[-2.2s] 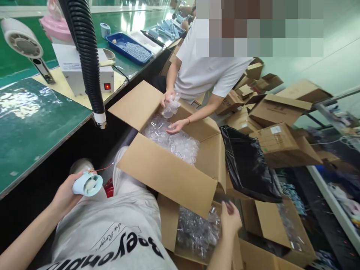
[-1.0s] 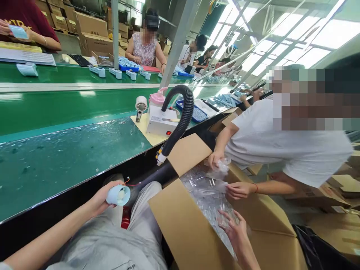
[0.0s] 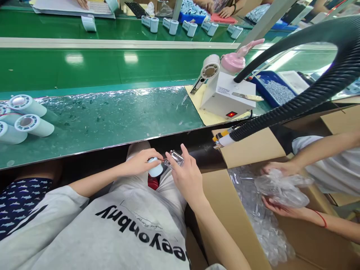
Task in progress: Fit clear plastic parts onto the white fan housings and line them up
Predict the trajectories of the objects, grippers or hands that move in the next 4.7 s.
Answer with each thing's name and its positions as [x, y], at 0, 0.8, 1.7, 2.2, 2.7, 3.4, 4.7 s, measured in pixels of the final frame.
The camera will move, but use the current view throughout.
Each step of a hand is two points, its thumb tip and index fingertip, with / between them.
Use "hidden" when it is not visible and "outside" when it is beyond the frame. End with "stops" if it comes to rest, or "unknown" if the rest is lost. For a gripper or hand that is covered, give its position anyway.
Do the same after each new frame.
pale blue-white fan housing: [155, 167] [160, 167] [168, 173] [169, 177] [169, 177] stops
clear plastic cover: [175, 158] [172, 170] [179, 177] [178, 180] [177, 179] [176, 181] [172, 181]
left hand: [161, 162]/[164, 164] [165, 181]/[169, 162] [165, 188]/[177, 161] [162, 192]/[180, 165] [162, 193]/[180, 166] [161, 194]/[181, 169] [159, 196]/[179, 166]
right hand: [177, 166]/[163, 154] [173, 168]/[171, 176] [173, 187]/[175, 171] [174, 189]/[177, 170] [180, 182]/[178, 170] [184, 169]/[171, 179] [169, 195]/[179, 174]

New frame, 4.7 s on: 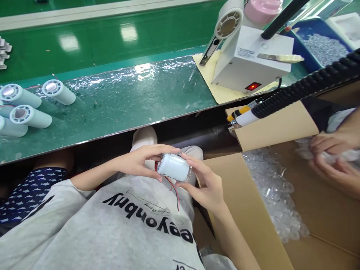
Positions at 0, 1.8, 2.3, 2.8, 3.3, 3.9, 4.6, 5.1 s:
pale blue-white fan housing: hidden hidden [170, 158] [168, 154] [172, 157] [173, 163] [173, 166] [174, 168]
clear plastic cover: hidden hidden [192, 160] [182, 156] [185, 162] [184, 165] [181, 168] [180, 170]
right hand: [175, 182]/[185, 161] [284, 177]/[282, 183] [191, 168]/[184, 156] [182, 156]/[181, 164] [176, 171]/[178, 159] [183, 171]/[182, 157] [190, 156]/[182, 160] [184, 152]/[174, 164]

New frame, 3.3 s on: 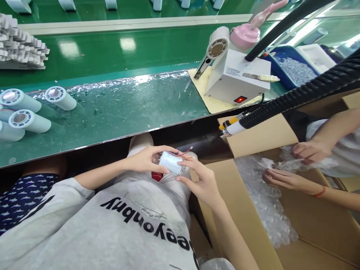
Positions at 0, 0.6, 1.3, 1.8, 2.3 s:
pale blue-white fan housing: [170, 163] [171, 168] [171, 171] [172, 173] [172, 168]
clear plastic cover: [183, 167] [182, 170] [179, 173] [178, 175] [174, 169]
left hand: [171, 175]/[181, 154] [167, 184]/[183, 159] [164, 186]/[183, 161] [164, 188]/[185, 163] [168, 184]/[179, 157]
right hand: [174, 176]/[176, 164] [181, 176]/[180, 163] [187, 162]/[179, 166] [182, 158]/[172, 170] [181, 173]/[183, 160]

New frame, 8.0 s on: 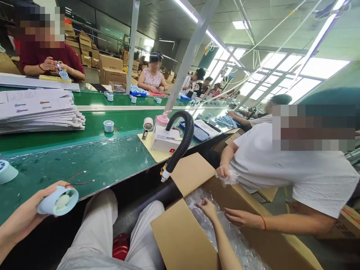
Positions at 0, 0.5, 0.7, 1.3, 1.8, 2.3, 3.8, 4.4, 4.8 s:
pale blue-white fan housing: [58, 201] [115, 217] [113, 222] [121, 216] [123, 215] [122, 224] [121, 228] [120, 231] [120, 232]
clear plastic cover: hidden [137, 222] [138, 211] [133, 215] [134, 218] [133, 226] [130, 227] [130, 233] [130, 234]
left hand: [61, 180]/[70, 187] [127, 200]/[126, 210] [125, 211]/[124, 214] [125, 233]/[131, 207] [121, 231]/[133, 201] [117, 249]/[135, 207] [114, 254]/[133, 209] [113, 258]/[133, 209] [111, 261]/[133, 210]
right hand: [197, 190]/[200, 197] [133, 234]/[124, 216] [135, 217]/[126, 201] [129, 217]/[134, 225] [127, 232]/[129, 216] [128, 241]/[132, 217] [128, 236]/[132, 217] [126, 248]/[131, 222] [125, 251]/[130, 224]

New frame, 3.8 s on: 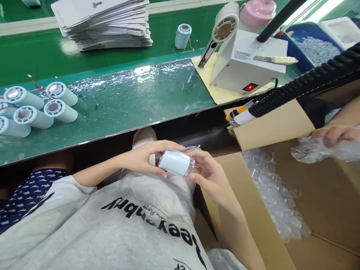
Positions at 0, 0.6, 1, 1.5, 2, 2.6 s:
left hand: [168, 179]/[189, 150] [168, 182]/[190, 150] [167, 184]/[190, 151] [166, 184]/[189, 153] [166, 185]/[187, 156] [167, 182]/[187, 159]
right hand: [185, 173]/[185, 156] [182, 181]/[185, 160] [181, 182]/[185, 163] [186, 179]/[185, 159] [190, 164]/[182, 162] [188, 150]/[171, 175]

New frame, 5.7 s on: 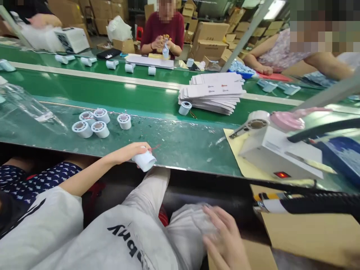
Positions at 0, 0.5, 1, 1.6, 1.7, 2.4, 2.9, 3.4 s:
pale blue-white fan housing: [144, 159] [187, 199] [193, 209] [198, 212] [198, 213] [199, 214] [200, 216] [198, 214]
clear plastic cover: hidden [190, 212] [197, 212] [200, 220] [201, 221] [197, 219] [194, 220] [191, 215]
left hand: [150, 150]/[149, 154] [184, 201]/[186, 197] [179, 222]/[195, 203] [179, 227]/[201, 201] [179, 228]/[201, 204] [178, 228]/[202, 206] [179, 228]/[202, 208] [181, 226]/[199, 204]

